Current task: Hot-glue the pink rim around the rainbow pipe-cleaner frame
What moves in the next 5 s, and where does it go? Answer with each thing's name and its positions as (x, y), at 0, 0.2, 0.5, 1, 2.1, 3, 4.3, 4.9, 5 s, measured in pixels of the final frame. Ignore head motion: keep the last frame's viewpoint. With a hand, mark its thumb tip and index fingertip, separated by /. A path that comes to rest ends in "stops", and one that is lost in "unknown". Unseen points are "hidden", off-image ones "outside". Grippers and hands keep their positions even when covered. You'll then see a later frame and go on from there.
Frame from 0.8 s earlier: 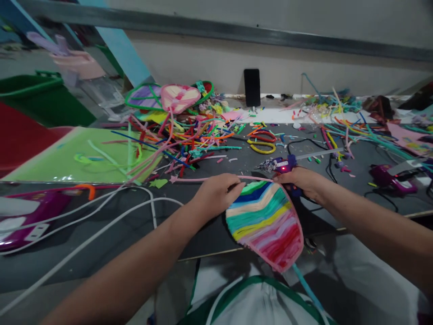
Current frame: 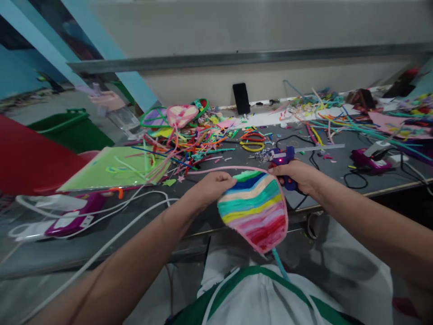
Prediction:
rainbow pipe-cleaner frame with pink rim: (255, 209) (248, 191) (245, 188) (244, 192) (244, 195) (243, 197) stops
blue hot glue gun: (282, 159) (288, 150) (284, 154) (277, 158) (278, 160) stops
left hand: (241, 181)/(233, 188) (243, 157)/(233, 165) (245, 158)/(244, 162) (240, 153)/(238, 155) (249, 163)/(249, 165) (248, 165)/(246, 169) (245, 163)/(244, 168) (243, 165)/(244, 169) (243, 166)/(243, 170)
right hand: (268, 173)/(271, 170) (272, 162)/(274, 161) (270, 163)/(272, 162) (264, 165)/(265, 165) (264, 166)/(265, 166) (263, 167)/(264, 167) (265, 166)/(266, 169) (263, 171)/(264, 170) (263, 171)/(264, 170)

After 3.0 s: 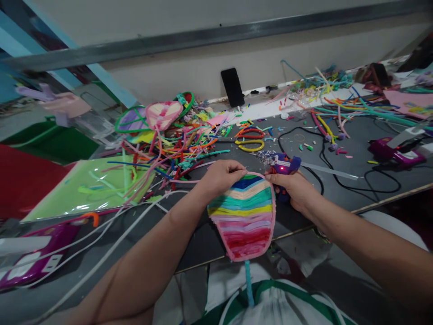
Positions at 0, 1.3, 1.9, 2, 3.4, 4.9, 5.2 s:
blue hot glue gun: (285, 166) (286, 166) (284, 170) (285, 169) (287, 171) (288, 175) (289, 176)
right hand: (266, 176)/(267, 175) (269, 176)/(270, 179) (266, 181)/(268, 179) (266, 182)/(268, 179) (267, 181)/(269, 181) (268, 184)/(270, 185) unknown

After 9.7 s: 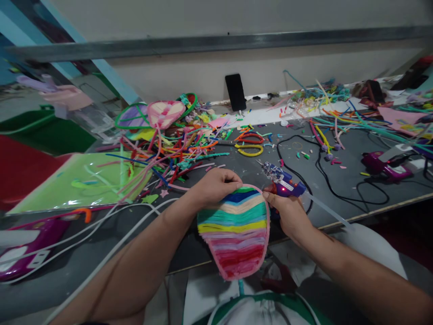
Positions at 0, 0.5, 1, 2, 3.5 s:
blue hot glue gun: (286, 183) (286, 183) (286, 183) (287, 183) (285, 192)
right hand: (264, 192)/(267, 190) (265, 192)/(267, 190) (265, 192)/(267, 190) (268, 193)/(268, 190) (264, 203)/(264, 197)

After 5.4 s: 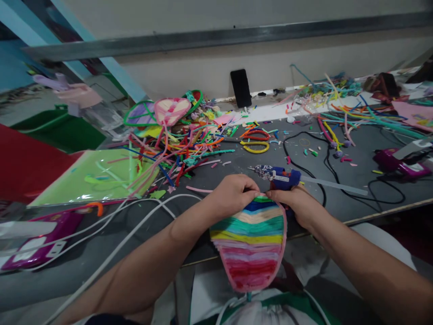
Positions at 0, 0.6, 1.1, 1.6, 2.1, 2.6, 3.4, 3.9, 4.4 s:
rainbow pipe-cleaner frame with pink rim: (250, 240) (252, 245) (255, 242) (256, 241) (256, 242) (256, 243) (260, 241) (264, 254) (250, 242)
blue hot glue gun: (281, 178) (276, 179) (283, 180) (284, 180) (284, 180) (284, 180) (290, 180) (329, 171) hidden
left hand: (257, 193)/(259, 196) (260, 196)/(261, 199) (247, 190)/(248, 191) (245, 197)/(246, 198) (247, 195)/(249, 197) (249, 196)/(248, 200) (257, 198)/(257, 200) (263, 207)/(262, 209) (242, 196)/(242, 197)
right hand: (267, 193)/(269, 193) (267, 199)/(269, 196) (272, 200)/(272, 196) (273, 201)/(273, 197) (272, 202)/(272, 197) (274, 202)/(273, 197) (275, 198)/(277, 195) (307, 178)/(308, 176) unknown

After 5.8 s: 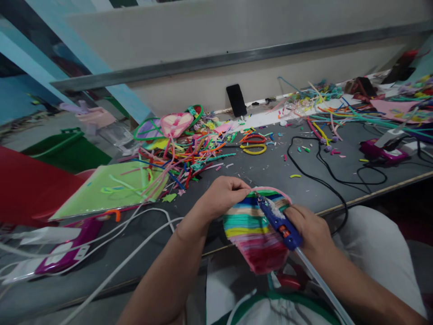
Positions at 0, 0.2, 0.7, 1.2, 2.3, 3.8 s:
blue hot glue gun: (280, 223) (280, 223) (285, 222) (291, 222) (287, 223) (300, 225)
right hand: (286, 226)/(282, 223) (285, 224)/(283, 222) (289, 225)/(288, 224) (294, 226)/(292, 225) (290, 228)/(288, 225) (299, 230)/(301, 228)

